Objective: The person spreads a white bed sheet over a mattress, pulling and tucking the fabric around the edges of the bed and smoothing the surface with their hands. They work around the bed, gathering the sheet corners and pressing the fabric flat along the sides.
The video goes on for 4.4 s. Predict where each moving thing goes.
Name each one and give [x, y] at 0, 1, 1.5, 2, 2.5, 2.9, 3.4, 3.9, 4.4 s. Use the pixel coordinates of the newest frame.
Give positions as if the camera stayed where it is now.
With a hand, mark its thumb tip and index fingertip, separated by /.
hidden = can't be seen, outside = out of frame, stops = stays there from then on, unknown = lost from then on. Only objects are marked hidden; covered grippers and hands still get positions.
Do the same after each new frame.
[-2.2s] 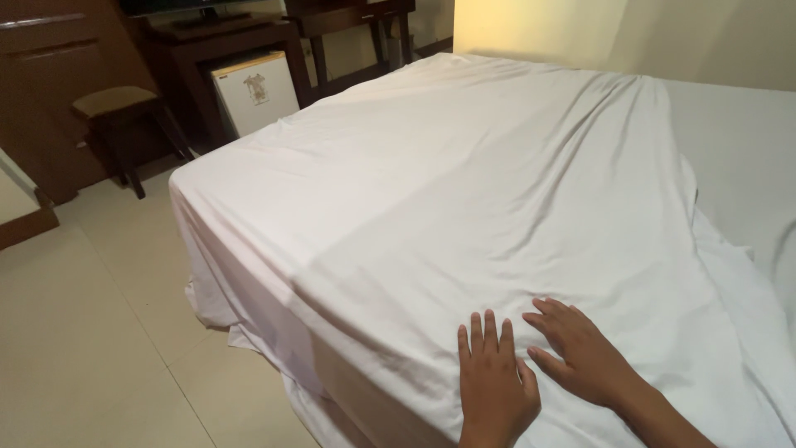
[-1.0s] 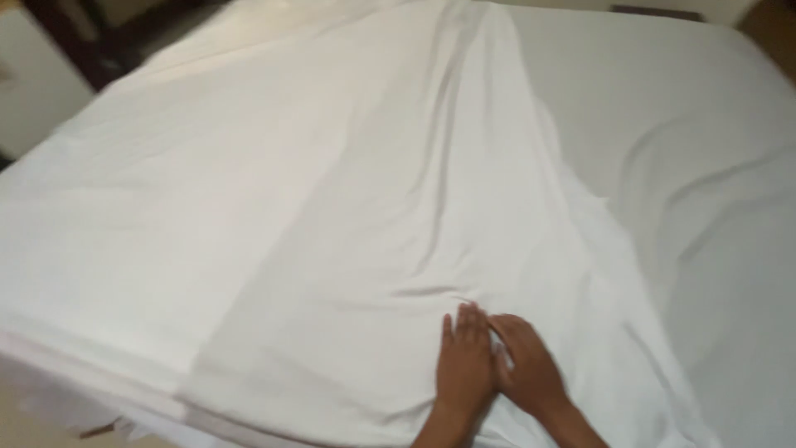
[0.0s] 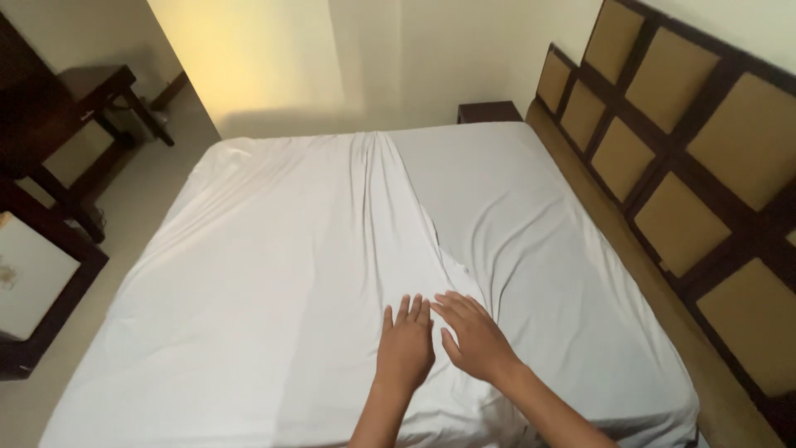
left hand: [427, 322]/[422, 298] [364, 314]/[367, 287] [329, 340]/[324, 312] [271, 394]/[264, 366] [258, 388]/[255, 361] [280, 364]/[277, 337] [309, 325]/[304, 300] [348, 311]/[337, 280] [418, 308]/[408, 278]
right hand: [444, 331]/[433, 305] [380, 342]/[366, 302] [369, 355]/[344, 320] [320, 403]/[291, 368] [304, 420]/[272, 385] [318, 408]/[285, 372] [348, 353]/[331, 309] [404, 321]/[398, 279] [491, 314]/[486, 277]

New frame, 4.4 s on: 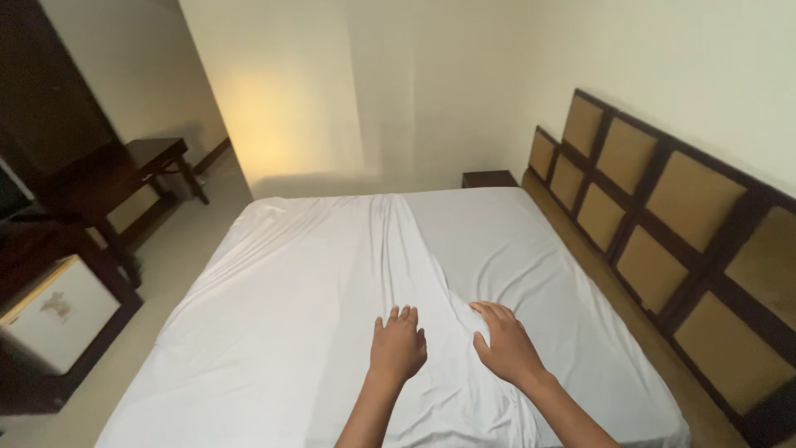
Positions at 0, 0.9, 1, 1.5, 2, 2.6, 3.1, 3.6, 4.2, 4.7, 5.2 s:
left hand: [420, 335]/[412, 310] [294, 406]/[276, 382] [267, 422]/[249, 398] outside [29, 434]/[17, 409] outside outside [9, 335]/[15, 311] [40, 304]/[56, 282] [27, 320]/[52, 299] outside
right hand: [478, 336]/[474, 306] [339, 386]/[322, 358] [315, 395]/[300, 367] outside/[128, 422] [74, 405]/[60, 374] [51, 356]/[54, 325] [13, 354]/[26, 321] [33, 336]/[50, 304] [46, 313]/[72, 289] [21, 339]/[54, 314] outside

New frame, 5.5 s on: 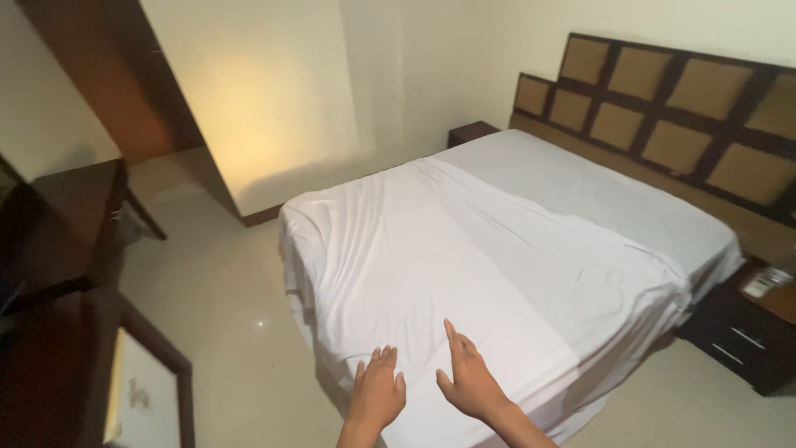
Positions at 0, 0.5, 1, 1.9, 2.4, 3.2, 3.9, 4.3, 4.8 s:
left hand: [399, 375]/[392, 349] [307, 345]/[311, 322] [276, 321]/[283, 299] [288, 260]/[300, 247] [279, 238]/[297, 225] [291, 202]/[300, 192] [288, 173]/[299, 166] [282, 166]/[292, 159] [285, 146]/[292, 139]
right hand: [439, 374]/[448, 321] [350, 356]/[368, 310] [322, 332]/[342, 289] [318, 277]/[339, 248] [298, 254]/[318, 230] [304, 210]/[319, 187] [294, 176]/[310, 162] [289, 166]/[303, 152] [291, 150]/[303, 136]

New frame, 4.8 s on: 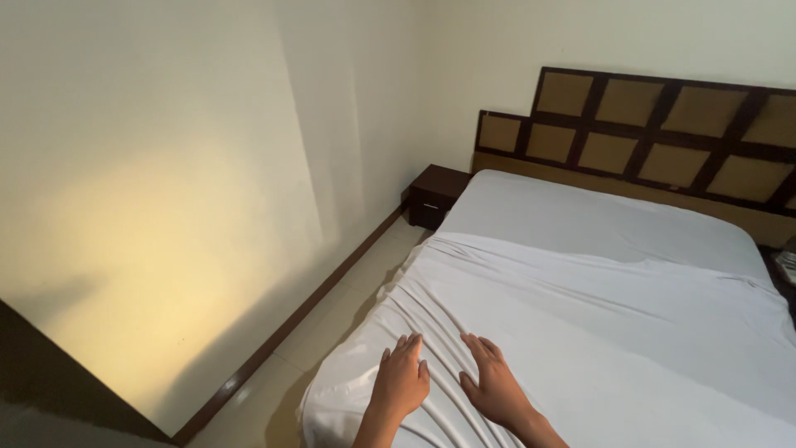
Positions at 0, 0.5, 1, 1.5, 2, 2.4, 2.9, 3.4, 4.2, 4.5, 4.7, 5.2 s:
left hand: [422, 363]/[416, 336] [347, 311]/[350, 289] [333, 299]/[336, 280] [333, 282]/[337, 264] [328, 272]/[339, 256] [325, 272]/[339, 256] [331, 271]/[343, 255] [342, 259]/[357, 247] [357, 254]/[376, 246] [365, 249]/[383, 240] [375, 243]/[393, 234] [399, 222]/[418, 218]
right hand: [463, 376]/[462, 332] [378, 323]/[387, 291] [367, 311]/[377, 280] [365, 292]/[375, 263] [345, 285]/[363, 259] [335, 287]/[357, 266] [349, 278]/[369, 258] [345, 271]/[369, 257] [350, 271]/[377, 261] [362, 263]/[385, 252] [371, 253]/[397, 241] [388, 231]/[412, 225]

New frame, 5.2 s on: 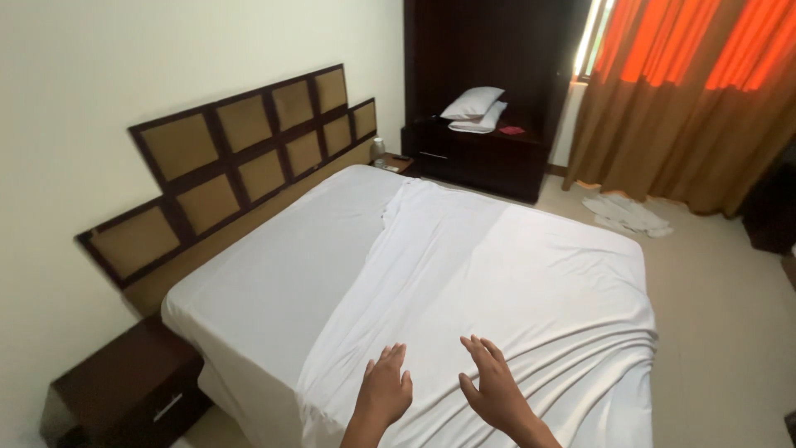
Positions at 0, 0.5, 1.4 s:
left hand: [406, 373]/[400, 344] [388, 364]/[387, 338] [355, 339]/[359, 318]
right hand: [461, 377]/[461, 337] [439, 374]/[446, 336] [406, 343]/[413, 310]

